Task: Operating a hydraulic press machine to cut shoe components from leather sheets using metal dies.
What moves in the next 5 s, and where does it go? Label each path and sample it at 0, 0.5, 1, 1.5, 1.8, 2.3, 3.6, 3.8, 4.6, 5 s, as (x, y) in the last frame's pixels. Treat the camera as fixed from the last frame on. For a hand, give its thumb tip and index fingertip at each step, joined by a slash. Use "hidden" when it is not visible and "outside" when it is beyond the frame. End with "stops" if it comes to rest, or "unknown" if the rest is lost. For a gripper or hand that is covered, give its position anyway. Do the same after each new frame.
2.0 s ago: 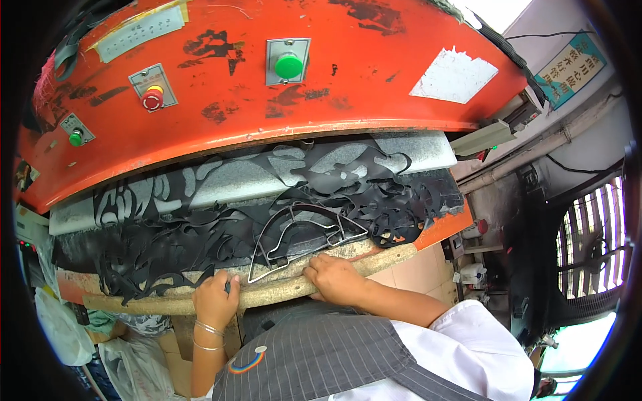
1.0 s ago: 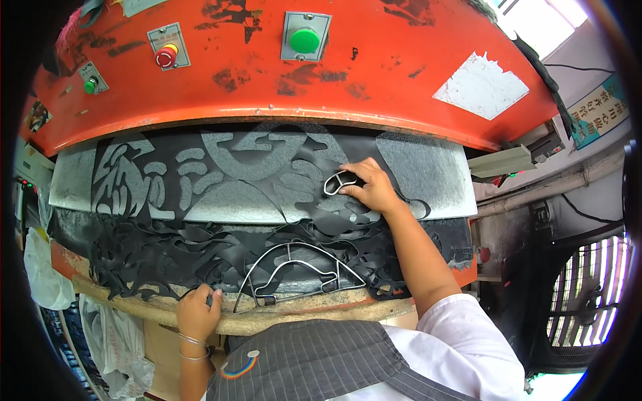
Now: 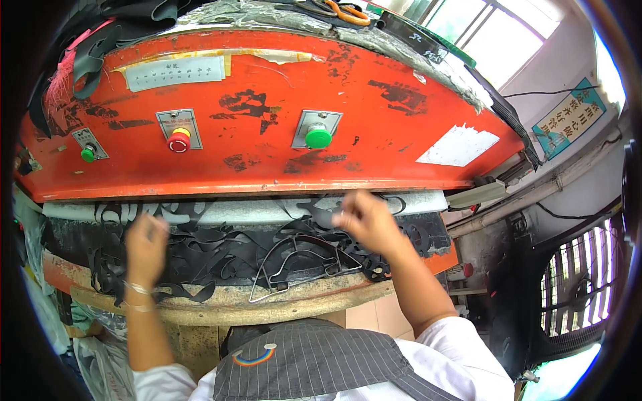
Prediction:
small oval metal cutting die: (323, 185) (323, 185) (323, 184) (351, 173) (353, 170) hidden (351, 180) (351, 161) hidden hidden
bunch of small cut leather pieces: (165, 249) (220, 300) (229, 272) (230, 277) (202, 254) (86, 148) (230, 299) (228, 297) (134, 178) (108, 169)
sliding press table with white board and wooden handle: (256, 246) (270, 248) (274, 235) (267, 241) (256, 242) (256, 242) (264, 242) (266, 238) (261, 244) (261, 244)
left hand: (161, 224)/(154, 235) (230, 295)/(220, 298) (238, 265)/(231, 276) (241, 267)/(233, 277) (214, 247)/(210, 254) (88, 142)/(76, 136) (242, 296)/(239, 300) (239, 294)/(236, 298) (142, 164)/(136, 161) (110, 154)/(98, 144)
right hand: (331, 226)/(344, 211) (333, 305)/(332, 289) (326, 194)/(327, 176) (353, 185)/(356, 166) (355, 182)/(360, 161) (288, 113)/(305, 106) (353, 186)/(359, 171) (352, 170)/(357, 156) (329, 154)/(342, 125) (290, 139)/(304, 129)

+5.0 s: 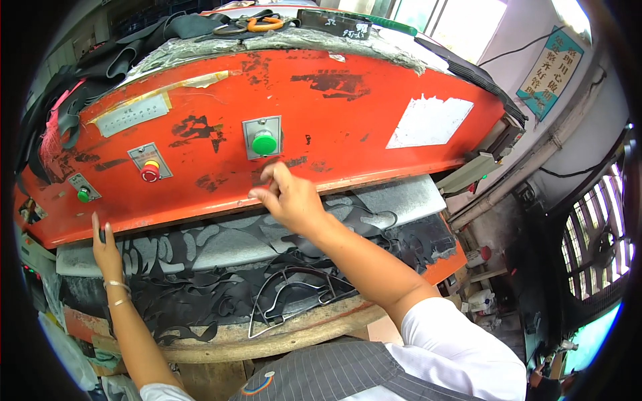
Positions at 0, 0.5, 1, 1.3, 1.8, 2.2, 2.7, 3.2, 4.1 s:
small oval metal cutting die: hidden hidden hidden (331, 190) (330, 192) (327, 183) (324, 183) (316, 177) (316, 177)
black leather sheet with cutouts: (251, 253) (251, 253) (251, 253) (251, 253) (247, 229) (245, 226) (243, 225) (232, 243) (232, 243)
bunch of small cut leather pieces: (102, 236) (216, 336) (239, 342) (231, 294) (317, 217) (316, 217) (317, 215) (142, 202) (252, 346)
left hand: (100, 223)/(88, 213) (211, 323)/(206, 322) (247, 339)/(238, 340) (250, 293)/(244, 298) (323, 215)/(315, 214) (322, 217)/(312, 215) (324, 215)/(315, 215) (147, 187)/(139, 187) (255, 340)/(249, 345)
right hand: (252, 188)/(266, 174) (312, 325)/(313, 306) (336, 337)/(331, 322) (337, 208)/(340, 189) (336, 196)/(338, 181) (333, 189)/(335, 173) (329, 188)/(328, 171) (304, 169)/(315, 140) (359, 207)/(362, 201)

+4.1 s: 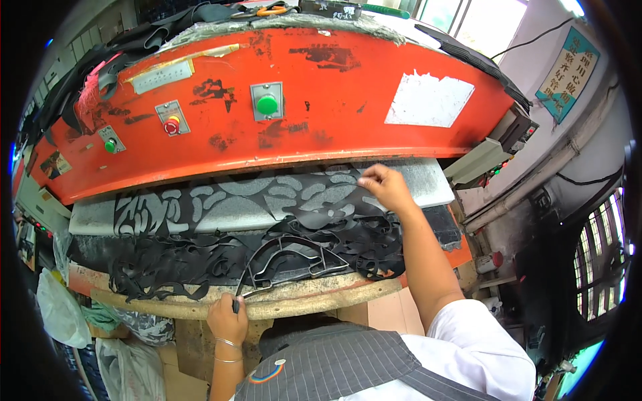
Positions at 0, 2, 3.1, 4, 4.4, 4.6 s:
large arched metal cutting die: (291, 262) (291, 262) (291, 262) (291, 262) (292, 282) (297, 282)
black leather sheet with cutouts: (251, 216) (251, 216) (217, 196) (244, 203) (222, 198) (227, 199)
bunch of small cut leather pieces: (236, 305) outside hidden hidden hidden hidden
sliding press table with white board and wooden handle: (266, 249) (246, 262) stops
left hand: (241, 300)/(234, 304) outside (160, 246)/(156, 231) (168, 306)/(164, 287) (122, 220)/(125, 219) (131, 206)/(134, 212)
right hand: (359, 181)/(363, 177) (239, 254)/(232, 241) (349, 180)/(354, 177) (418, 229)/(426, 211) (324, 302)/(321, 267) (323, 300)/(325, 269)

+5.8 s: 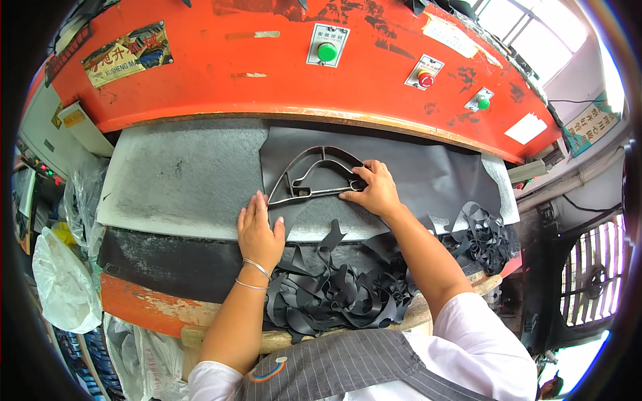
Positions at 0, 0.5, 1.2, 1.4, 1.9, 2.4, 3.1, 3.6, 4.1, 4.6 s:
large arched metal cutting die: (319, 175) (326, 175) (325, 173) (326, 178) hidden hidden (336, 182) (341, 174) (402, 157) (423, 189)
sliding press table with white board and wooden handle: (311, 236) (311, 236) (311, 236) (311, 236) (311, 236) (323, 265) (321, 243) (351, 241) stops
left hand: (279, 221)/(257, 191) (277, 222)/(261, 198) (273, 221)/(257, 197) (272, 222)/(255, 197) (373, 153)/(360, 154) (310, 347)/(299, 351) (284, 203)/(273, 198) (289, 164)/(298, 149) (346, 230)/(325, 203) (374, 215)/(369, 196)
right hand: (346, 195)/(356, 168) (357, 200)/(377, 174) (354, 197)/(377, 172) (354, 199)/(379, 169) (537, 149)/(539, 152) (418, 333)/(424, 304) (406, 322)/(412, 303) (334, 282)/(326, 263) (401, 187)/(388, 165) (416, 172)/(409, 168)

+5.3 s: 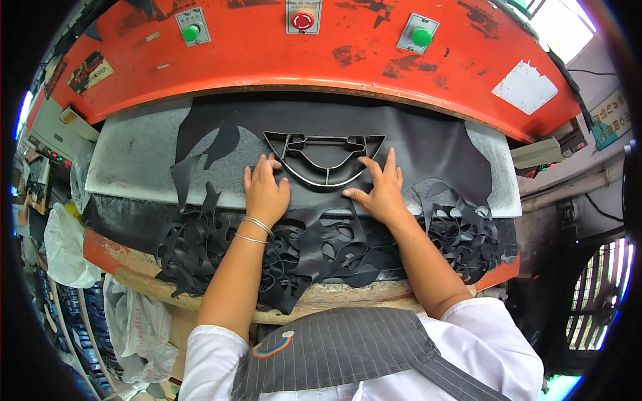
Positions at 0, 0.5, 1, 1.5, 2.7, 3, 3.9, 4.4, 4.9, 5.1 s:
large arched metal cutting die: (324, 158) (329, 159) (319, 174) hidden (322, 167) (361, 123) (369, 141) (370, 138) (366, 142) (369, 151)
left hand: (283, 178)/(276, 164) (291, 185)/(284, 172) (165, 130)/(172, 132) (260, 286)/(250, 286) (308, 205)/(303, 185) (304, 193)/(297, 173) (308, 160)/(305, 154) (305, 158)/(303, 152) (301, 160)/(299, 150) (234, 130)/(236, 129)
right hand: (347, 191)/(364, 157) (352, 193)/(367, 171) (430, 129)/(448, 124) (353, 267)/(366, 247) (293, 173)/(290, 169) (394, 89)/(394, 85) (411, 169)/(416, 147) (412, 165)/(416, 145) (409, 173)/(418, 149) (421, 170)/(441, 146)

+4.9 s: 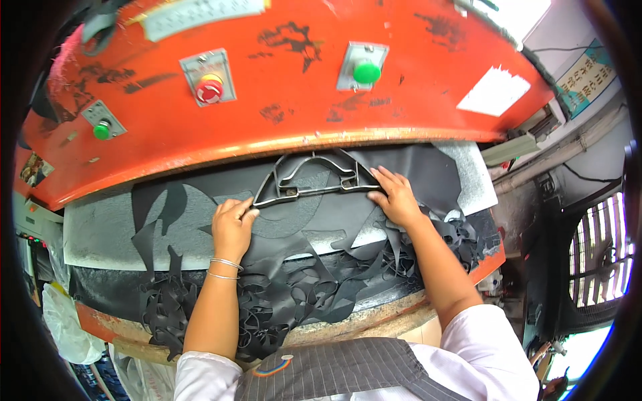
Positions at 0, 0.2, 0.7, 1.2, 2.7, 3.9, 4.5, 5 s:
large arched metal cutting die: (315, 177) (319, 188) hidden hidden (309, 202) (383, 162) (379, 163) (391, 163)
sliding press table with white board and wooden handle: (286, 263) (286, 263) (286, 263) (305, 272) (365, 252) stops
left hand: (250, 212)/(246, 202) (173, 197)/(175, 194) (129, 241)/(138, 255) (346, 345)/(338, 336) (249, 219)/(252, 206) (373, 194)/(365, 185) stops
right hand: (370, 197)/(374, 169) (380, 196)/(398, 164) (381, 210)/(396, 208) (354, 341)/(354, 328) (429, 258)/(421, 234) (381, 144)/(379, 144) (398, 150)/(399, 128) (394, 194)/(410, 184)

